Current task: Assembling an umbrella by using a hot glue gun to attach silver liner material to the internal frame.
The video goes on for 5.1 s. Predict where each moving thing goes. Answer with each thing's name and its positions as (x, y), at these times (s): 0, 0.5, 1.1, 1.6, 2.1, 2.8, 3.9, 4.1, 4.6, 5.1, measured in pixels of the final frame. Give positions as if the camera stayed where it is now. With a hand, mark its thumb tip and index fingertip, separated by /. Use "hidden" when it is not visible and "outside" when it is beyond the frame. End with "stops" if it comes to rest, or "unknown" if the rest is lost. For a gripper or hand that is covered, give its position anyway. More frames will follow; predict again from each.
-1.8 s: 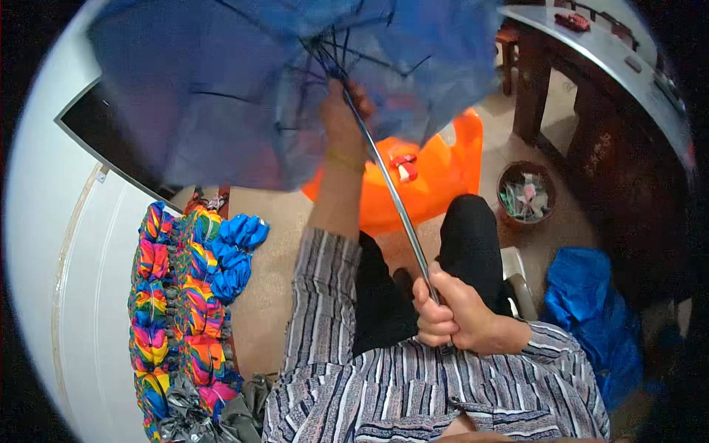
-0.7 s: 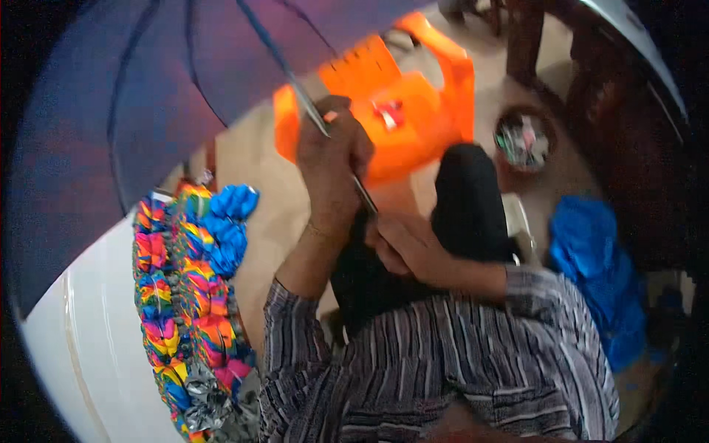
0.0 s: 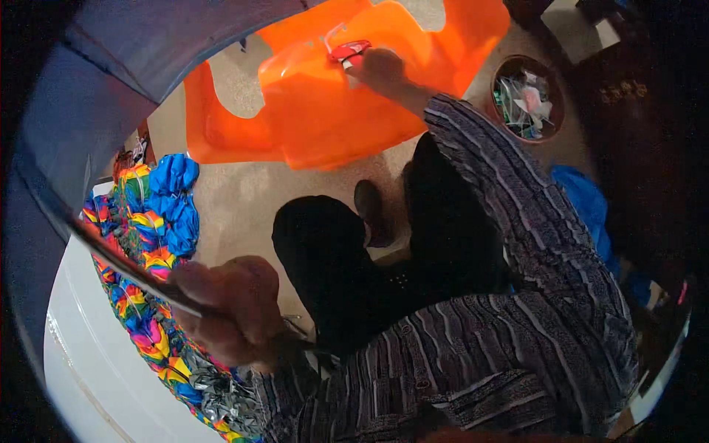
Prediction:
blue umbrella with silver lining: (83, 94) (32, 253) (319, 206) (330, 126) (344, 96) (358, 139) (355, 184) (356, 187) stops
red and white tagging gun: (350, 54) (362, 95) (402, 232) (443, 221) (451, 210) (441, 244) (426, 262) (427, 269) (428, 275) (431, 270)
left hand: (199, 326)/(200, 274) (73, 372)/(51, 319) unknown
right hand: (350, 72)/(368, 66) (358, 108)/(366, 101) (385, 197)/(376, 184) (426, 191)/(418, 180) (436, 183)/(424, 172) (411, 209)/(404, 206) (393, 230)/(393, 223) (396, 233)/(394, 227) (400, 232)/(395, 229) (392, 232)/(393, 230)

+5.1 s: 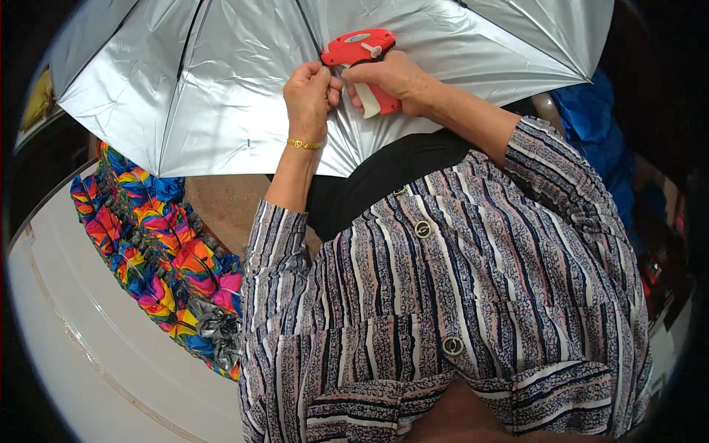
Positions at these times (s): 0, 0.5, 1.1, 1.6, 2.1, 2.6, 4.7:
blue umbrella with silver lining: (310, 50) outside (296, 5) (295, 8) (291, 14) (279, 33) (280, 57)
red and white tagging gun: (362, 62) (379, 30) outside outside outside outside hidden
left hand: (326, 69)/(331, 70) (313, 53)/(316, 61) outside outside outside (270, 2)/(272, 1) (286, 77)/(290, 77)
right hand: (345, 79)/(348, 81) (356, 36)/(361, 41) outside outside outside outside unknown

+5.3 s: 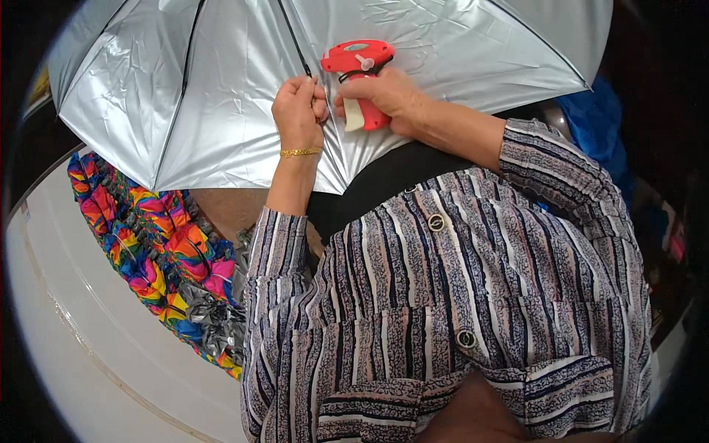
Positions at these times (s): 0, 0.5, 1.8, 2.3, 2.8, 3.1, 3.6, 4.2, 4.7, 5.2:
blue umbrella with silver lining: (305, 61) (304, 63) (318, 25) (315, 25) (315, 29) (317, 31) (314, 34) (311, 49) (322, 33) (287, 37)
red and white tagging gun: (359, 74) (357, 78) (370, 2) outside outside outside outside (464, 111) (549, 24) hidden
left hand: (310, 77)/(313, 81) (307, 77)/(312, 82) (311, 25)/(307, 33) (302, 18)/(297, 21) (302, 19)/(296, 24) (305, 18)/(298, 24) (301, 22)/(299, 27) (247, 43)/(235, 42) (204, 62)/(194, 66) (314, 47)/(308, 43)
right hand: (342, 94)/(343, 95) (344, 100)/(343, 99) (346, 16)/(350, 16) (312, 6)/(316, 9) outside/(315, 4) (317, 0)/(316, 3) (311, 1)/(316, 2) (459, 113)/(451, 118) (546, 25)/(514, 10) unknown

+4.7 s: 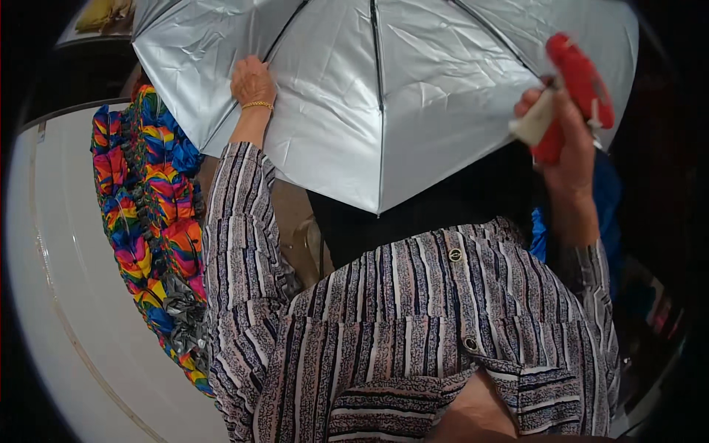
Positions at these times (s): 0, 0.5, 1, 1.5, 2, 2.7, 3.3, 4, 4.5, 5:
blue umbrella with silver lining: (377, 72) (355, 65) (369, 81) (369, 87) (368, 90) (370, 88) (363, 70) (379, 57) (377, 65) (377, 66)
red and white tagging gun: (565, 94) (623, 62) (436, 117) (431, 110) (426, 113) (425, 109) (411, 106) (410, 34) stops
left hand: (267, 64)/(257, 64) (369, 82)/(365, 77) (396, 101)/(399, 109) (388, 103)/(394, 106) (387, 103)/(393, 108) (386, 104)/(391, 107) (373, 106)/(379, 109) (376, 33)/(369, 30) stops

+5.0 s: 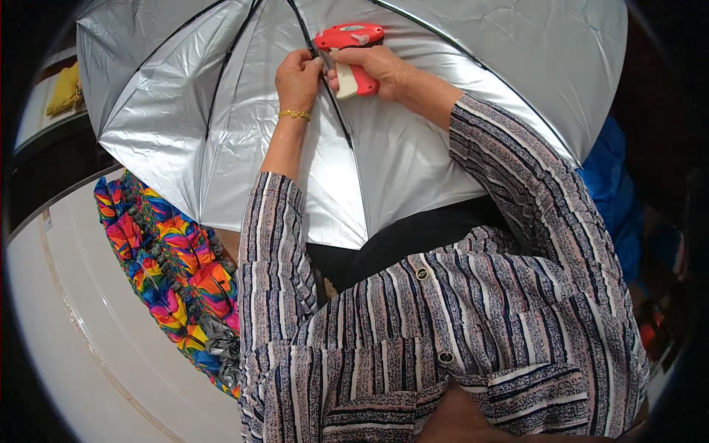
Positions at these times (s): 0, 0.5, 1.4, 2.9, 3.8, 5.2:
blue umbrella with silver lining: (332, 89) (333, 90) (335, 91) (329, 89) (330, 88) (320, 116)
left hand: (318, 59)/(316, 56) (316, 62)/(314, 59) (315, 62)/(315, 59) (310, 66)/(313, 63) (311, 67)/(313, 61) (299, 72)/(302, 70)
right hand: (333, 56)/(329, 58) (337, 59)/(334, 61) (336, 57)/(330, 59) (336, 61)/(331, 65) (333, 62)/(326, 67) (339, 69)/(337, 71)

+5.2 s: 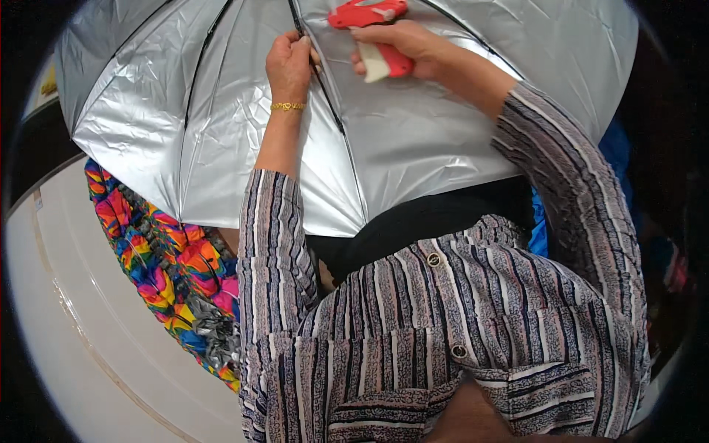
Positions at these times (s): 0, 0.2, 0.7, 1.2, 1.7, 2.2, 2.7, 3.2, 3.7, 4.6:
blue umbrella with silver lining: (332, 78) (328, 95) (357, 173) (357, 173) (357, 173) (357, 173) (357, 173) (357, 173) (357, 173) (274, 58)
red and white tagging gun: (372, 29) (416, 71) (487, 138) (485, 134) (490, 151) (492, 168) (503, 102) (521, 89) (511, 102) outside
thin black strap: hidden hidden hidden hidden hidden (318, 320) (290, 301) (356, 287) hidden hidden
left hand: (308, 37)/(311, 36) (306, 40)/(309, 42) (255, 77)/(247, 72) (219, 214)/(211, 212) (288, 278)/(288, 280) (316, 265)/(311, 262) (282, 253)/(283, 250) (340, 246)/(344, 242) (219, 108)/(202, 97) (264, 96)/(252, 100)
right hand: (353, 34)/(350, 37) (403, 78)/(401, 85) (478, 141)/(473, 145) (478, 135)/(464, 142) (485, 149)/(468, 158) (494, 166)/(469, 176) (504, 95)/(483, 104) (518, 80)/(502, 90) (504, 97)/(494, 103) outside

